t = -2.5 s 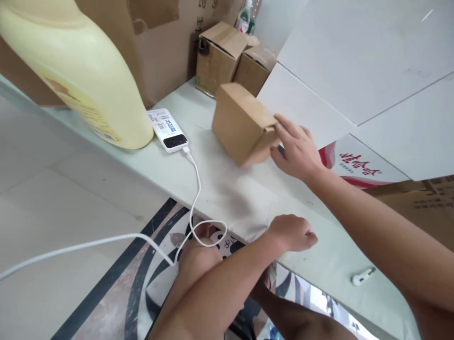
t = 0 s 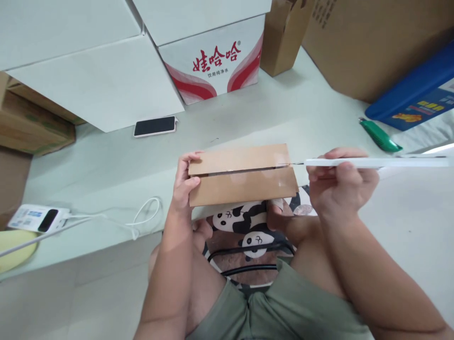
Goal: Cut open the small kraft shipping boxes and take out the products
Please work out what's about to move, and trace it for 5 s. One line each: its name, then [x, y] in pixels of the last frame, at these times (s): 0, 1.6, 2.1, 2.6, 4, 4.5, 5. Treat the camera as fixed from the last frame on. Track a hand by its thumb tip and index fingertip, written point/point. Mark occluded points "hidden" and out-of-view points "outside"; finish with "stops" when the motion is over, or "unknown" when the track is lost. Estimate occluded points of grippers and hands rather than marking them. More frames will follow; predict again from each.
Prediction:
small kraft shipping box: [241, 175] [239, 185] [230, 186] [234, 184] [227, 199] [200, 163] [131, 155]
white utility knife: [369, 162] [283, 146] stops
white Super Meal product box: hidden [231, 177] [233, 184] [242, 177] [217, 152] [122, 12] [217, 182]
left hand: [201, 181]/[196, 160] [171, 180]/[209, 177] [163, 191]/[191, 188] [165, 179]/[154, 172] [235, 194]/[213, 140] unknown
right hand: [343, 158]/[327, 161] [291, 167]/[281, 167] [299, 180]/[276, 174] [295, 180]/[278, 168] [265, 204]/[278, 149] [232, 178]/[242, 142] [227, 161]/[207, 154]

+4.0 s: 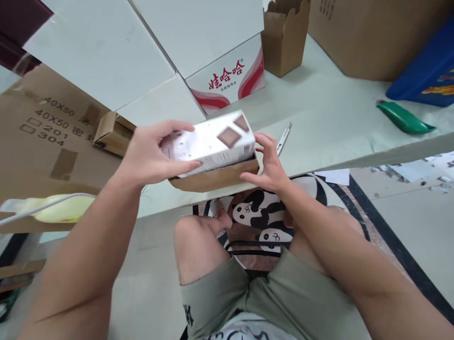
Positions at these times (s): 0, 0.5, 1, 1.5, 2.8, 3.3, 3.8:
small kraft shipping box: [215, 175] [207, 155] [165, 150] stops
white Super Meal product box: [211, 144] [155, 74] [210, 164] [216, 146] [247, 93] [230, 77] [230, 77]
left hand: [201, 161]/[192, 132] [148, 148]/[94, 97] [183, 192]/[170, 168] [205, 168]/[201, 147] [236, 161]/[232, 171] [238, 164]/[228, 172] [229, 166]/[219, 178]
right hand: [239, 178]/[247, 137] [231, 166]/[238, 136] [217, 149]/[209, 146] [248, 163]/[243, 149] [314, 82]/[322, 81] [285, 71]/[290, 65] [200, 103]/[203, 104]

